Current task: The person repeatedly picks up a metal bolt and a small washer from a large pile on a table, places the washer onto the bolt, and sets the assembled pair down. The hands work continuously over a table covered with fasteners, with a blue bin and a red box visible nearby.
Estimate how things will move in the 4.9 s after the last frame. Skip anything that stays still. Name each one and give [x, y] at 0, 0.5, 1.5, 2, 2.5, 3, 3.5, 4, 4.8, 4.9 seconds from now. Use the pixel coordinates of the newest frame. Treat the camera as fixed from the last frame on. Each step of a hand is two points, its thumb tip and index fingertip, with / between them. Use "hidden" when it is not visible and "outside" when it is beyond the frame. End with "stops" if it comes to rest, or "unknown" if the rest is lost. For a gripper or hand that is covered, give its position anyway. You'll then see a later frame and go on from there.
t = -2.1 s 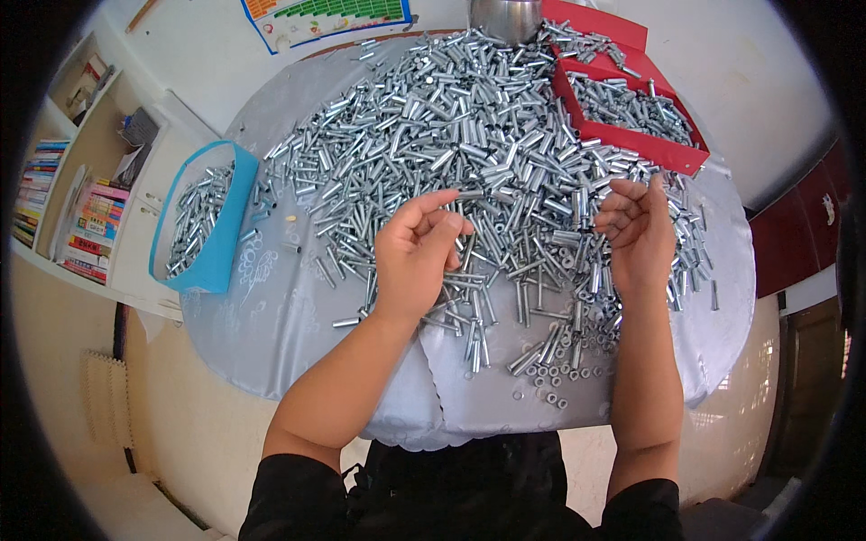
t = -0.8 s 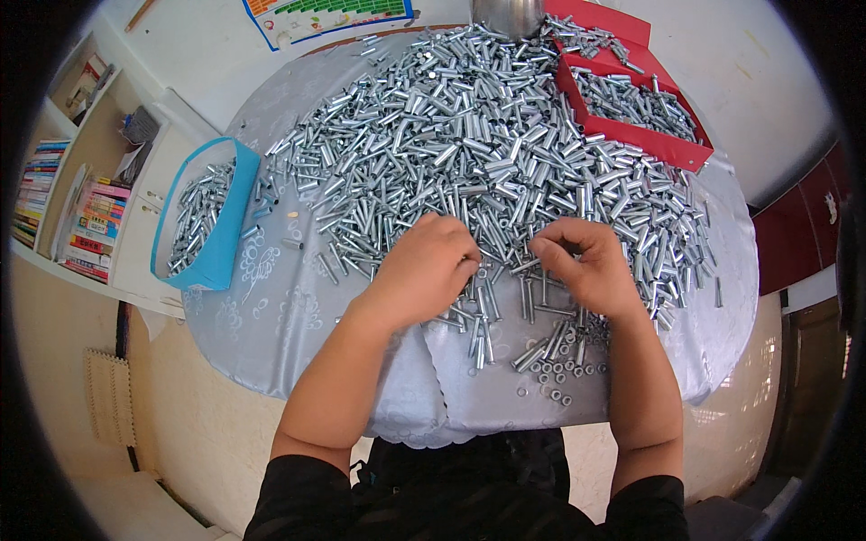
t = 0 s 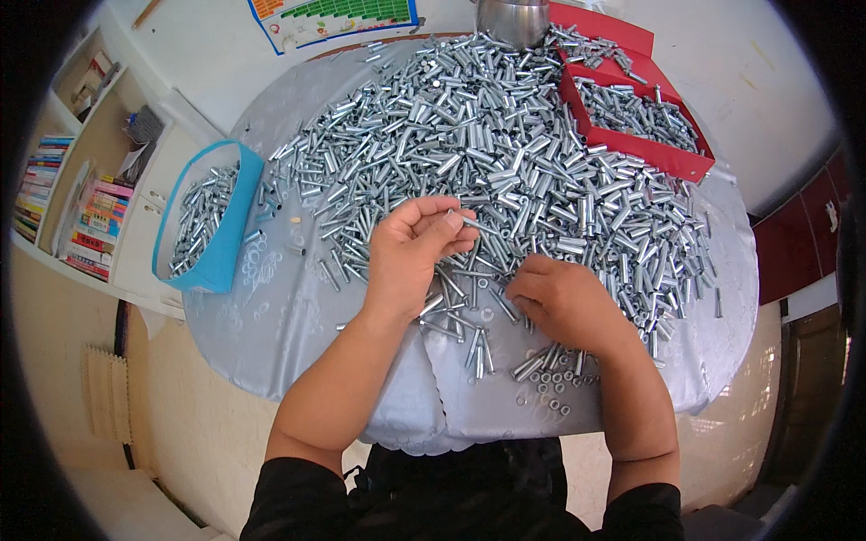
silver threaded bolt: [472, 223] [475, 222] [496, 236] [504, 245] [471, 206] [476, 212] [480, 213] [502, 236] stops
silver metal sleeve: hidden [508, 298] [510, 239] [508, 245] [468, 206] [474, 212] [477, 213] [500, 236] stops
flat metal washer: hidden hidden hidden hidden hidden [488, 316] [492, 314] [527, 240] stops
left hand: [451, 216]/[456, 203] [450, 218]/[454, 206] [476, 238]/[485, 223] [491, 250]/[500, 232] [445, 214]/[454, 203] [449, 216]/[458, 205] [452, 218]/[463, 207] [473, 235]/[486, 225] stops
right hand: [524, 308]/[520, 297] [517, 304]/[513, 290] [534, 256]/[534, 238] [537, 253]/[538, 249] [501, 315]/[497, 308] [506, 316]/[503, 308] [502, 313]/[497, 307] [541, 241]/[533, 236] [535, 246]/[529, 240] [534, 250]/[528, 241]

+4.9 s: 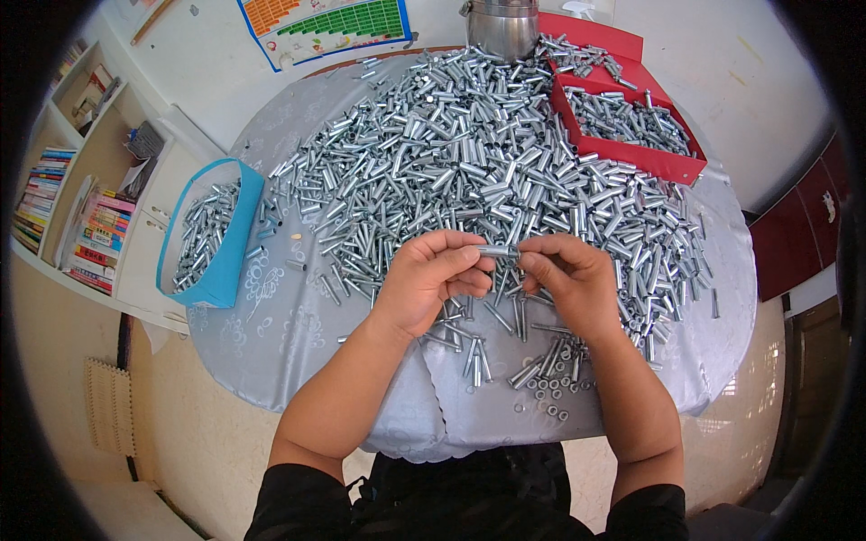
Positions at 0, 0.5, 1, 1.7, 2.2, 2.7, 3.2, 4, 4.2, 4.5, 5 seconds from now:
silver threaded bolt: [497, 250] [500, 251] [499, 248] [500, 251] [505, 257] [466, 213] [473, 220] [477, 224] [483, 231] [499, 244] [507, 257]
silver metal sleeve: [494, 250] [497, 251] [496, 248] [499, 251] [505, 257] [465, 213] [471, 220] [476, 224] [482, 231] [497, 244] [505, 257]
small hex nut: hidden hidden hidden hidden hidden hidden hidden hidden [514, 251] [521, 242] [531, 256]
left hand: [469, 250]/[481, 241] [472, 251]/[483, 243] [470, 250]/[482, 240] [474, 251]/[484, 243] [480, 258]/[490, 249] [436, 225]/[448, 213] [442, 228]/[455, 219] [448, 231]/[458, 221] [458, 237]/[467, 227] [471, 249]/[480, 238] [482, 259]/[491, 247]
right hand: [527, 260]/[521, 251] [533, 259]/[528, 246] [538, 250]/[535, 236] [532, 253]/[525, 248] [530, 258]/[528, 249] [495, 309]/[497, 305] [496, 308]/[490, 299] [491, 316]/[492, 302] [517, 267]/[516, 256] [531, 251]/[522, 237] [531, 256]/[531, 269]

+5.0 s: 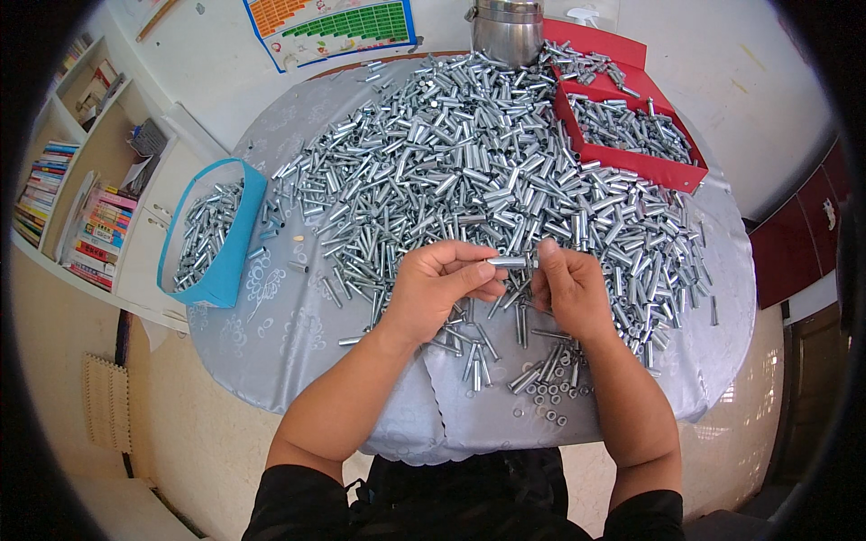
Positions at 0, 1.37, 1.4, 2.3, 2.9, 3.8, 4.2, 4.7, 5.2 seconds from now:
silver metal sleeve: [507, 262] [502, 255] [502, 255] [506, 259] [517, 278] hidden hidden hidden hidden
left hand: [484, 265]/[493, 252] [479, 258]/[488, 246] [479, 258]/[488, 246] [483, 262]/[491, 250] [471, 253]/[473, 230] [477, 292]/[479, 282] [484, 295]/[484, 284] [483, 269]/[483, 250] [480, 264]/[480, 247]
right hand: [533, 263]/[533, 275] [538, 259]/[535, 261] [537, 254]/[533, 258] [528, 265]/[528, 265] [539, 270]/[535, 273] [631, 210]/[615, 212] [591, 231]/[590, 229] [575, 271]/[568, 250] [569, 271]/[565, 257]

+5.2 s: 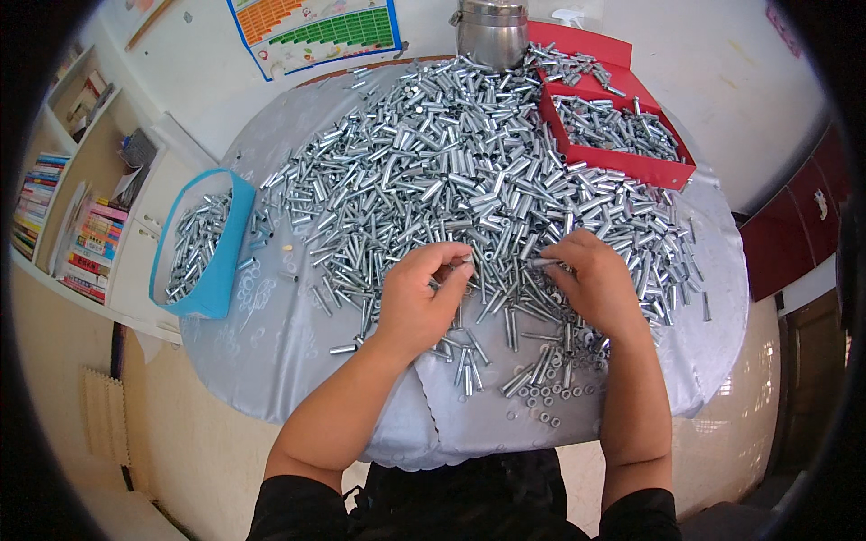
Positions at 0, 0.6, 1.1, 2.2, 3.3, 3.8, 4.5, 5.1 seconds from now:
silver threaded bolt: [459, 264] [454, 257] [456, 259] [481, 263] [489, 267] [471, 253] [475, 258] [481, 255]
silver sleeved anchor bolt: [545, 262] [599, 187] hidden hidden hidden hidden hidden hidden
silver metal sleeve: hidden hidden [555, 270] [511, 272] [491, 267] [469, 253] [473, 258] [480, 255]
flat metal washer: hidden hidden hidden hidden hidden hidden [518, 369] [506, 309]
left hand: [466, 270]/[466, 253] [459, 264]/[457, 249] [458, 263]/[457, 251] [460, 262]/[464, 250] [470, 270]/[480, 255] [444, 253]/[455, 245] [448, 257]/[460, 248] [456, 260]/[465, 249]
right hand: [556, 272]/[551, 259] [628, 196]/[610, 190] [561, 276]/[566, 268] [516, 283]/[517, 269] [517, 277]/[520, 279] [528, 331]/[527, 323] [530, 367]/[526, 361] [521, 315]/[518, 307]

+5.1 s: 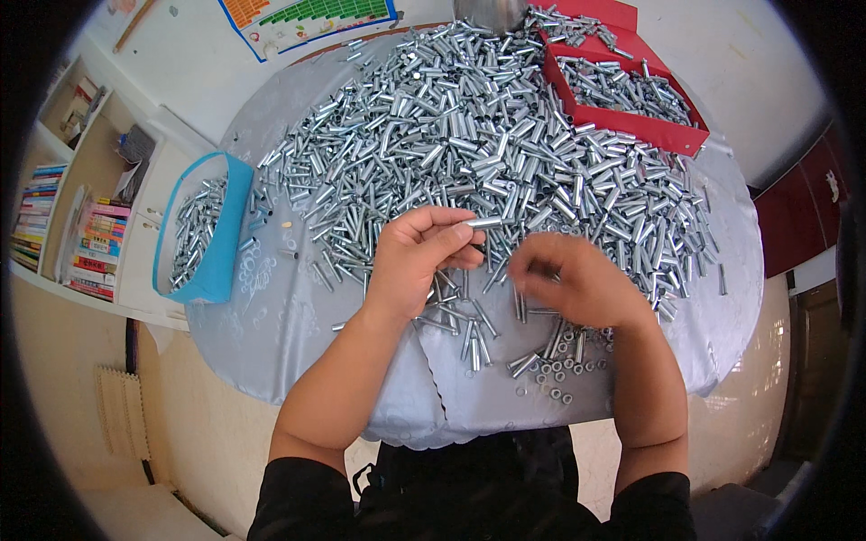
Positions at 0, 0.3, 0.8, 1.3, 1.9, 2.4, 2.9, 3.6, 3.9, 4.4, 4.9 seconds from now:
silver threaded bolt: [486, 222] [495, 226] [496, 228] [493, 224] [472, 211] [487, 222] [491, 228] [495, 230] [479, 218] [478, 211] [479, 210]
silver metal sleeve: [484, 222] [492, 227] [493, 228] [490, 224] [470, 211] [484, 222] [488, 228] [492, 230] [477, 218] [477, 211] [477, 210]
flat metal washer: [514, 279] [520, 225] [521, 228] [513, 224] hidden hidden hidden hidden hidden hidden hidden
thin spring washer: [468, 374] [468, 374] [468, 374] [468, 374] [501, 293] [525, 221] [512, 227] [514, 228] hidden hidden hidden
right hand: [530, 284]/[527, 277] [530, 233]/[534, 226] [527, 239]/[529, 231] [521, 249]/[520, 242] [483, 375]/[490, 370] [528, 230]/[532, 223] [517, 245]/[522, 240] [523, 243]/[521, 231] [548, 316]/[539, 303] [538, 375]/[519, 332] [515, 341]/[509, 294]

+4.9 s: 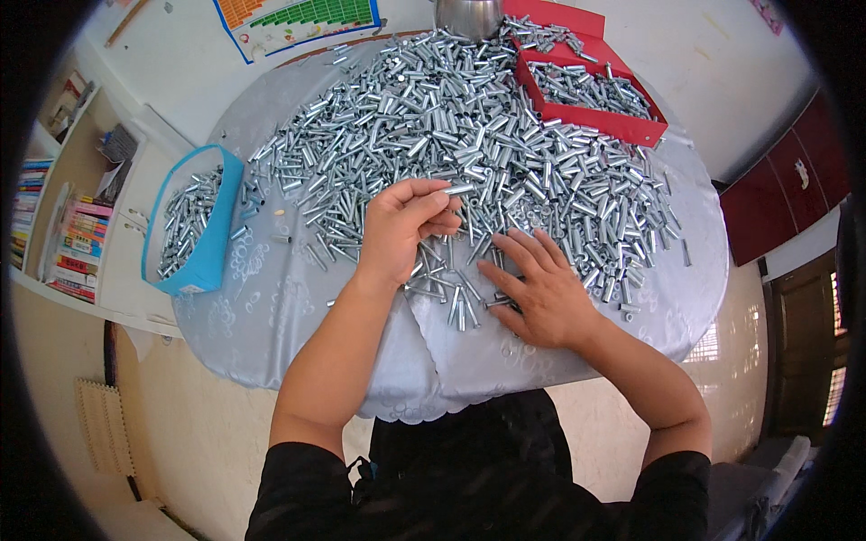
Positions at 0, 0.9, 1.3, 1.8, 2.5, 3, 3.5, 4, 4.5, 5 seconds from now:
silver threaded bolt: [461, 189] [467, 198] [470, 204] [479, 210] [485, 221] stops
silver metal sleeve: [460, 189] [465, 199] [467, 204] [476, 210] [482, 221] stops
small hex nut: hidden hidden [490, 294] [516, 203] [508, 223] stops
left hand: [437, 194]/[445, 184] [444, 203]/[452, 192] [448, 208]/[454, 197] [456, 216]/[463, 203] [466, 226]/[473, 211] stops
right hand: [498, 308]/[490, 265] [512, 296]/[500, 280] [506, 295]/[510, 290] [516, 216]/[514, 201] [513, 217]/[510, 237] [508, 233]/[511, 232] [506, 235]/[511, 225] [509, 230]/[518, 238] [506, 235]/[513, 232] [504, 231]/[510, 221]

